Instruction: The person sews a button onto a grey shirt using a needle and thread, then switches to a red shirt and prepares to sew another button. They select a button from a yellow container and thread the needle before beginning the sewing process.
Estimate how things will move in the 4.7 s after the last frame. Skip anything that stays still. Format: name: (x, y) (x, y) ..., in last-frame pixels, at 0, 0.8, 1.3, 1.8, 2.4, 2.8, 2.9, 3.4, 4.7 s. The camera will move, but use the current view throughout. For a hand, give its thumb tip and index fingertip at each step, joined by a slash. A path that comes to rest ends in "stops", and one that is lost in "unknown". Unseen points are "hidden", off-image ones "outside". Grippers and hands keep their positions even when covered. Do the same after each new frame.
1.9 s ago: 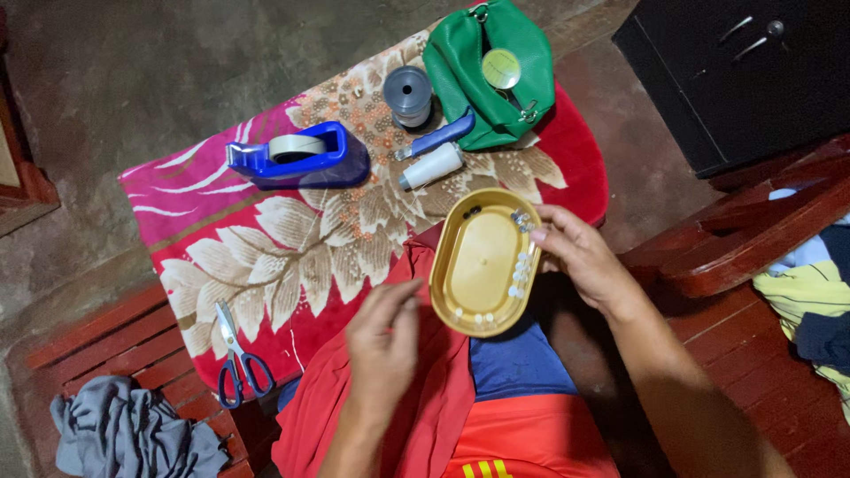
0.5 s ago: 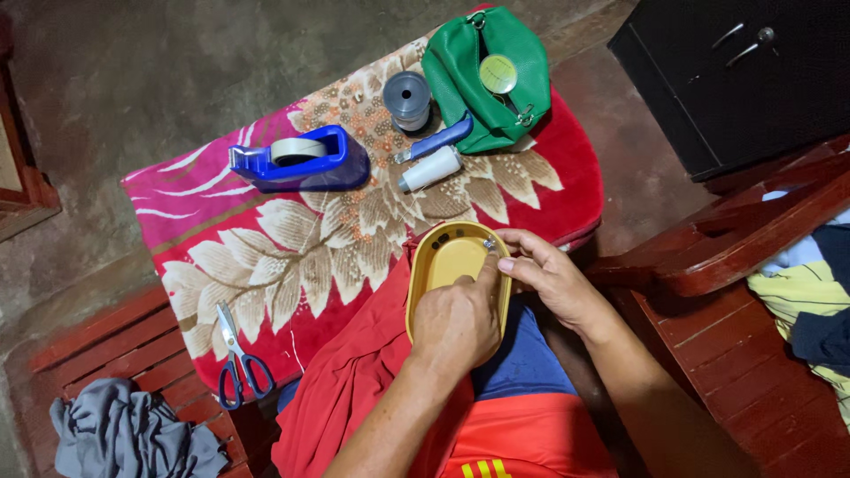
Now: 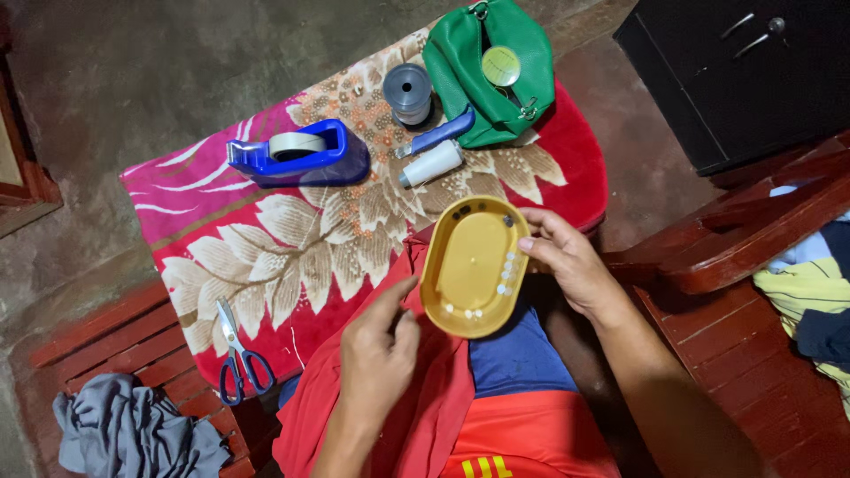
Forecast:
yellow oval container: (474, 266) (475, 259) (473, 257) (476, 260) (480, 248) (483, 224) (491, 219) (512, 216) (512, 216)
navy shirt with striped panels: (829, 325) (829, 325) (829, 325) (829, 325) (829, 325) (829, 325) (829, 325) (829, 325) (809, 303)
left hand: (407, 315)/(408, 279) (441, 337)/(441, 299) (452, 344)/(444, 300) (469, 364)/(470, 311) (463, 362)/(448, 295) (462, 345)/(463, 280) (471, 339)/(473, 278) (483, 329)/(488, 280) (473, 352)/(487, 319)
right hand: (523, 239)/(512, 217) (526, 237)/(516, 213) (524, 236)/(516, 211) (528, 238)/(516, 213) (531, 224)/(522, 209) (539, 208)/(532, 200) (545, 205)/(538, 198) (601, 245)/(628, 200) (627, 343)/(633, 317)

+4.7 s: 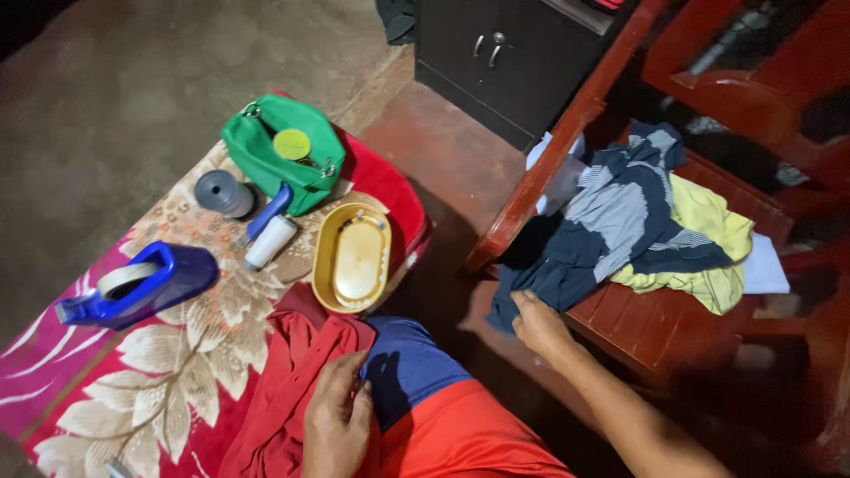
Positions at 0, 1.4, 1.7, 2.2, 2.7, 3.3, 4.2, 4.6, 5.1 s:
yellow oval container: (352, 258) (352, 258) (352, 258) (359, 267) (363, 263) (345, 300) (333, 312) (330, 319) (328, 328)
left hand: (363, 387)/(362, 353) (361, 429)/(316, 386) (353, 405)/(318, 373) (345, 343)/(318, 315) (357, 370)/(347, 347) (324, 375)/(320, 355) (318, 377)/(313, 358) (318, 363)/(313, 344) (357, 331)/(341, 294)
right hand: (518, 316)/(514, 292) (378, 411)/(353, 380) (397, 324)/(397, 293) (392, 255)/(400, 238) (399, 254)/(408, 235) (384, 283)/(389, 262) (371, 294)/(376, 273) (369, 301)/(372, 279) (368, 314)/(371, 291)

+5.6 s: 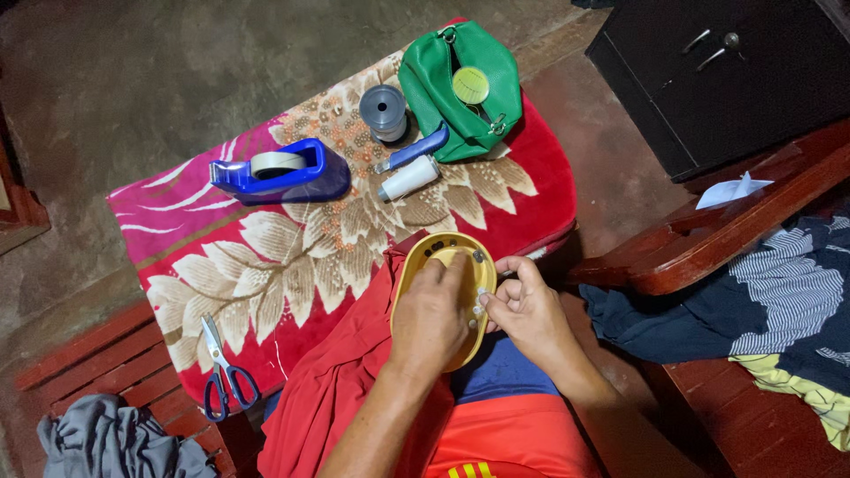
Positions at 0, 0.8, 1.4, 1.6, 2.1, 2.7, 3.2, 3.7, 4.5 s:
yellow oval container: (444, 299) (453, 294) (443, 297) (442, 298) (441, 299) (449, 291) (508, 230) (514, 222) (515, 221)
left hand: (458, 296)/(461, 250) (437, 289)/(437, 258) (469, 277)/(459, 244) (475, 265)/(460, 247) (480, 263)/(469, 261) (480, 263)/(470, 256) (436, 249)/(430, 247) (442, 244)/(436, 235) (431, 260)/(432, 242)
right hand: (483, 296)/(493, 274) (487, 292)/(498, 268) (483, 296)/(492, 272) (483, 297)/(492, 273) (481, 300)/(489, 275) (490, 290)/(500, 265) (545, 235)/(558, 216) (550, 227)/(563, 207) (553, 221)/(562, 204)

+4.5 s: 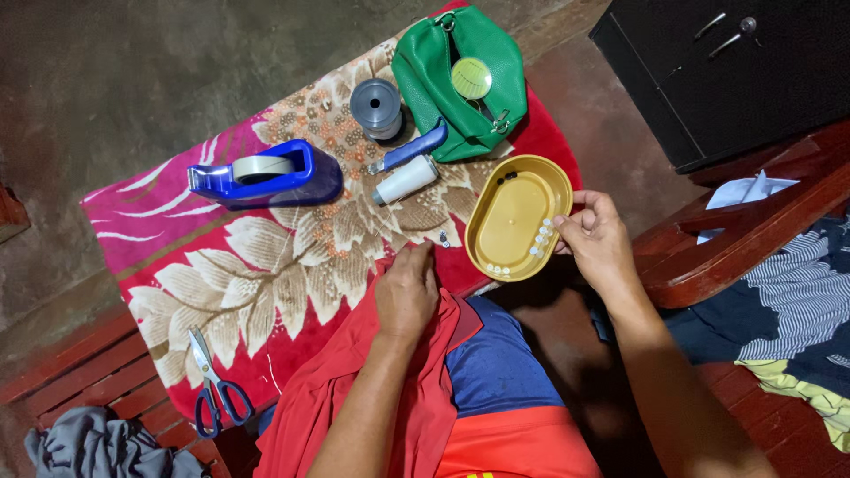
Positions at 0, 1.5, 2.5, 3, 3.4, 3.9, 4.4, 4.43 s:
yellow oval container: (518, 218) (510, 212) (504, 213) (501, 211) (496, 214) (503, 211) stops
left hand: (429, 262)/(430, 242) (437, 250)/(432, 246) (420, 244)/(421, 238) (420, 246)/(421, 238) (424, 253)/(431, 239) (426, 256)/(425, 228) (414, 275)/(405, 237) (414, 277)/(405, 239)
right hand: (558, 217)/(568, 199) (528, 255)/(546, 225) (522, 258)/(543, 223) (522, 255)/(542, 218) (526, 255)/(540, 218) (530, 253)/(545, 219) (533, 262)/(545, 230) (531, 264)/(542, 233)

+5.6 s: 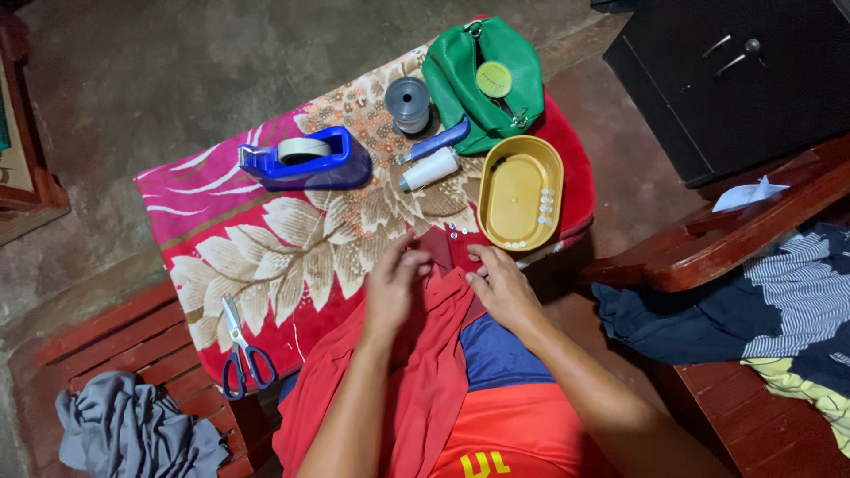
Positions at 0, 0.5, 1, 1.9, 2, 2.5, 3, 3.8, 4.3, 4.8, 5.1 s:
left hand: (411, 259)/(410, 235) (380, 301)/(377, 285) (382, 295)/(377, 281) (383, 295)/(379, 281) (383, 295)/(379, 281) (383, 291)/(379, 277) (384, 288)/(379, 272) (393, 278)/(383, 254) (438, 292)/(431, 258) (435, 275)/(437, 257) (451, 248)/(450, 235)
right hand: (468, 278)/(469, 253) (489, 296)/(502, 260) (530, 264)/(531, 254) (528, 261)/(531, 247) (528, 262)/(536, 240) (488, 323)/(495, 297) (490, 334)/(493, 309) (490, 326)/(493, 293) (486, 325)/(499, 271) (465, 298)/(474, 255) (465, 297)/(471, 256)

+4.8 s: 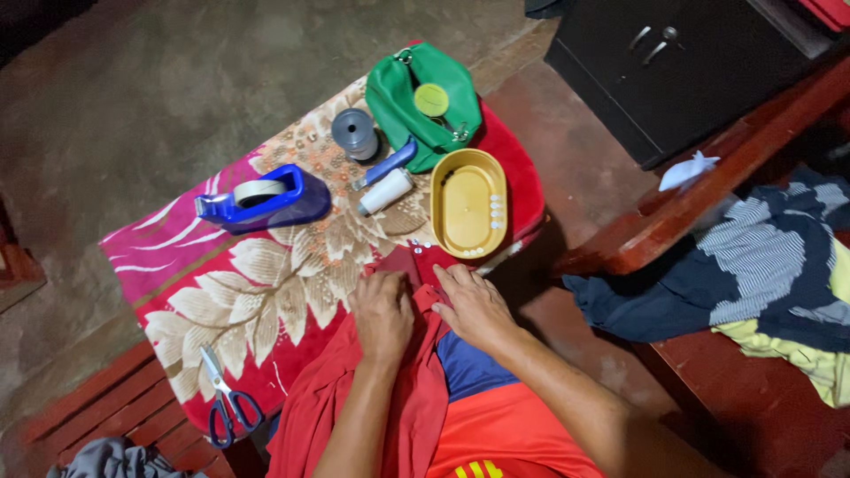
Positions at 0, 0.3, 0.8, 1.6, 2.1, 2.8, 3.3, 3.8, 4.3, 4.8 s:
red collared shirt: (365, 374) (365, 374) (365, 374) (361, 390) (357, 397) (358, 398) (360, 388) (361, 384) (361, 388) (360, 397)
small grey button: (418, 250) hidden hidden (420, 299) hidden hidden hidden hidden hidden hidden
left hand: (403, 291)/(403, 273) (416, 263)/(413, 250) (407, 253)/(405, 251) (415, 300)/(419, 307) (418, 301)/(415, 299) (397, 300)/(400, 290) (409, 252)/(413, 244) (416, 244)/(421, 238) (394, 242)/(392, 240) (413, 298)/(417, 303)
right hand: (436, 308)/(439, 266) (436, 307)/(437, 267) (436, 306)/(435, 268) (430, 298)/(430, 299) (433, 290)/(433, 299) (434, 292)/(436, 296) (433, 292)/(438, 297) (434, 291)/(435, 296) (433, 296)/(436, 300) (432, 297)/(432, 301)

